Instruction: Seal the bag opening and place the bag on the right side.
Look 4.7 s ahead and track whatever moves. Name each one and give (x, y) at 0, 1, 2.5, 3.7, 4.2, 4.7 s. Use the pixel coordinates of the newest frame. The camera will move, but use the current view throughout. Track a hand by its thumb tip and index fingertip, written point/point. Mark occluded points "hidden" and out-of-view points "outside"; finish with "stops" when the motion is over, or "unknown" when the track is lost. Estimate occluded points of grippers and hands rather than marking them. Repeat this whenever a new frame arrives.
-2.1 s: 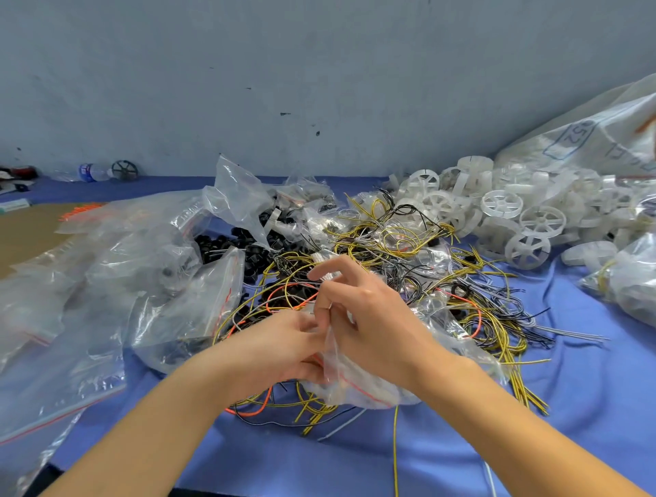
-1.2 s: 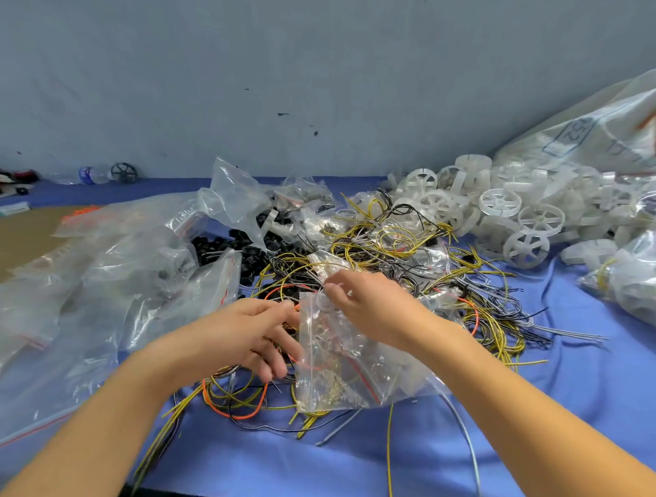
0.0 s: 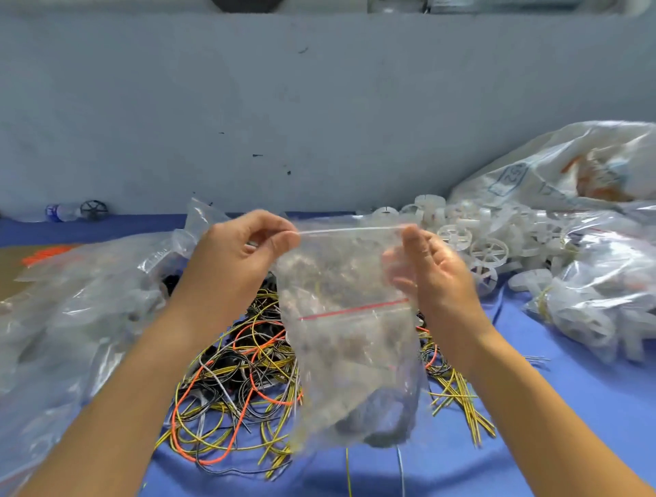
filled clear zip bag: (351, 333) (328, 357) (325, 350) stops
left hand: (299, 233)/(301, 237) (298, 278)/(307, 271) (299, 272)/(303, 270) (337, 264)/(339, 267) (337, 271)/(338, 276) (336, 272)/(334, 276)
right hand: (407, 231)/(391, 238) (320, 284)/(318, 265) (326, 273)/(324, 273) (352, 258)/(340, 236) (344, 265)/(337, 245) (347, 266)/(345, 263)

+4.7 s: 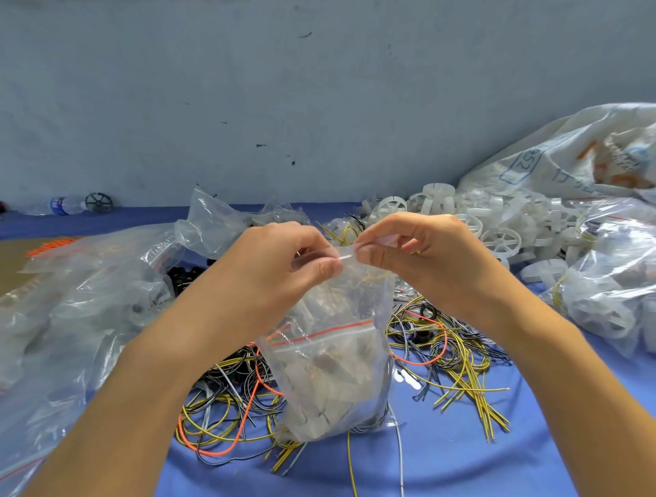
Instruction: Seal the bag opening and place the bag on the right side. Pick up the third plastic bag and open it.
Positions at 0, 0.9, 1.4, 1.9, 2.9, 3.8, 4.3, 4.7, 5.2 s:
filled clear zip bag: (330, 343) (347, 336) (408, 328) hidden outside hidden hidden hidden hidden
clear zip bag with red strip: hidden hidden (187, 353) hidden hidden (181, 325) (186, 324) (178, 342) (263, 253)
left hand: (343, 261)/(341, 266) (304, 257)/(303, 262) (291, 240)/(293, 235) (495, 144)/(485, 156) unknown
right hand: (354, 254)/(352, 251) (361, 248)/(358, 248) (402, 247)/(395, 244) outside outside (280, 287)/(276, 279) (276, 283)/(271, 272) (272, 285)/(268, 273) (259, 231)/(254, 239)

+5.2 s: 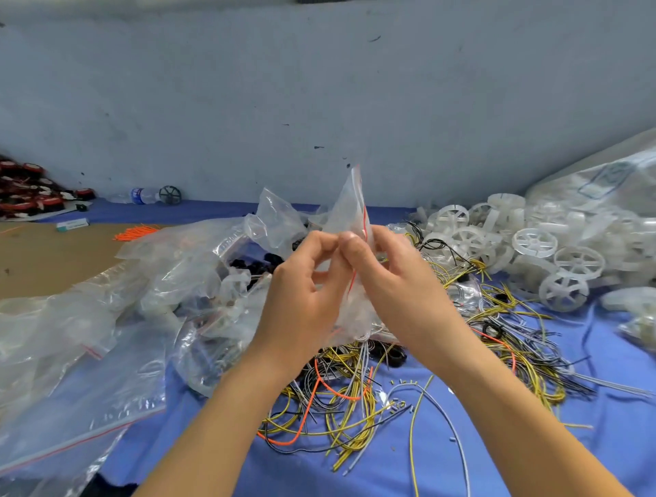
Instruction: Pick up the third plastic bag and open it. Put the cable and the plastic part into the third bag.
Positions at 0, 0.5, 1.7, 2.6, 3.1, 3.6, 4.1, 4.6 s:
clear zip bag with red strip: (348, 256) (434, 276) (401, 349) (384, 379) (454, 358) (512, 377) (534, 382) (578, 378)
left hand: (351, 242)/(361, 250) (379, 266)/(383, 272) (432, 282)/(478, 305) (485, 322)/(485, 337) (432, 392)/(420, 408) (385, 311)/(399, 319) (360, 324)/(372, 333) (403, 354)/(409, 347)
right hand: (346, 235)/(337, 242) (489, 232)/(473, 198) (506, 240)/(506, 208) (468, 297)/(441, 305) (537, 275)/(522, 276) (606, 297)/(601, 294) (447, 355)/(407, 352) (493, 355)/(488, 369)

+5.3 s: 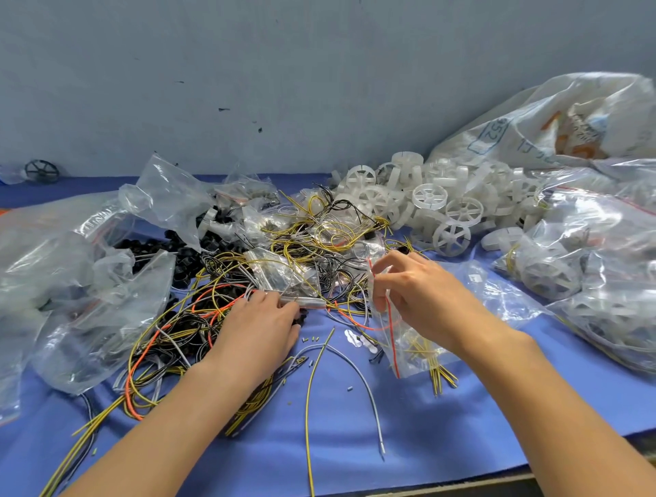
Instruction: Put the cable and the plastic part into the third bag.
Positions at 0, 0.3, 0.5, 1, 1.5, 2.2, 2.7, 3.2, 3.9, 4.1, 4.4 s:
clear zip bag with red strip: (451, 316) (447, 317) (432, 318) (393, 310) (373, 342) (364, 329) (360, 332) (359, 333) (356, 338) stops
small black plastic part: (299, 317) (288, 323) (295, 280) hidden hidden hidden hidden hidden hidden hidden hidden
thin gray cable: hidden hidden hidden hidden hidden (257, 304) (257, 301) (261, 304) (259, 274) (276, 276) (281, 267)
left hand: (301, 318)/(295, 309) (299, 319)/(294, 326) (296, 281)/(296, 289) (328, 313)/(335, 313) unknown
right hand: (392, 290)/(375, 308) (385, 302)/(369, 309) (372, 298)/(359, 305) (326, 285)/(315, 292) (303, 313)/(286, 316) (319, 305)/(310, 306) (325, 307)/(312, 318) (328, 295)/(307, 310) (284, 270)/(271, 257) (291, 278)/(283, 265) (321, 268)/(300, 256)

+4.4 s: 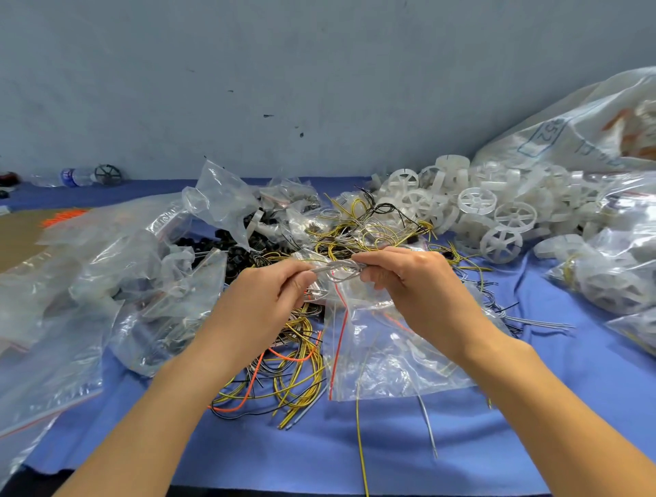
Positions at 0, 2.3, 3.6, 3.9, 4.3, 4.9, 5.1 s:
clear zip bag with red strip: (408, 343) (378, 341) (397, 373) (397, 373) (397, 373) (390, 366) (395, 369)
thin gray cable: (336, 268) (373, 359) (391, 362) stops
bunch of yellow cables: hidden hidden hidden hidden (469, 323) (479, 320) (487, 288)
left hand: (309, 273)/(318, 280) (318, 324)/(334, 324) (309, 278)/(314, 278) (313, 280)/(319, 283) (381, 308)/(390, 295) (374, 379)/(404, 360) (375, 379)/(408, 367)
right hand: (374, 271)/(353, 258) (382, 273)/(355, 256) (414, 271)/(389, 265) (441, 302)/(451, 298) (451, 304)/(442, 289) (471, 308)/(447, 277) (489, 279)/(467, 248)

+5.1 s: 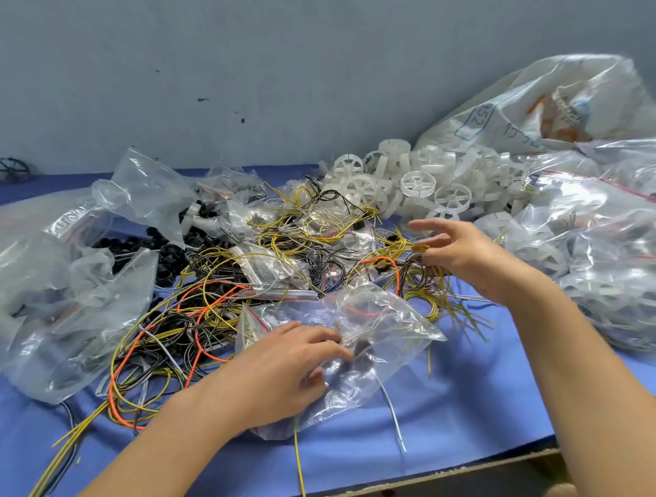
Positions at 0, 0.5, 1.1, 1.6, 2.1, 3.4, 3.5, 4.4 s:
clear zip bag with red strip: (338, 359) (340, 357) (338, 354) (332, 358) (332, 358) (332, 358) (332, 358) (324, 351)
bunch of yellow cables: (425, 268) (412, 238) (415, 266) (388, 212) (304, 204) (162, 268) (160, 271) (173, 301)
left hand: (319, 371)/(353, 355) (323, 369)/(355, 350) (326, 368)/(358, 351) (334, 311)/(350, 295) (292, 217)/(312, 211) (136, 271)/(160, 277) (130, 274)/(155, 282) (149, 302)/(149, 328)
right hand: (427, 259)/(406, 231) (438, 238)/(406, 216) (416, 274)/(417, 264) (395, 213)/(382, 194) (314, 199)/(293, 183) (391, 219)/(370, 200) (363, 210)/(337, 199) (268, 317)/(260, 337)

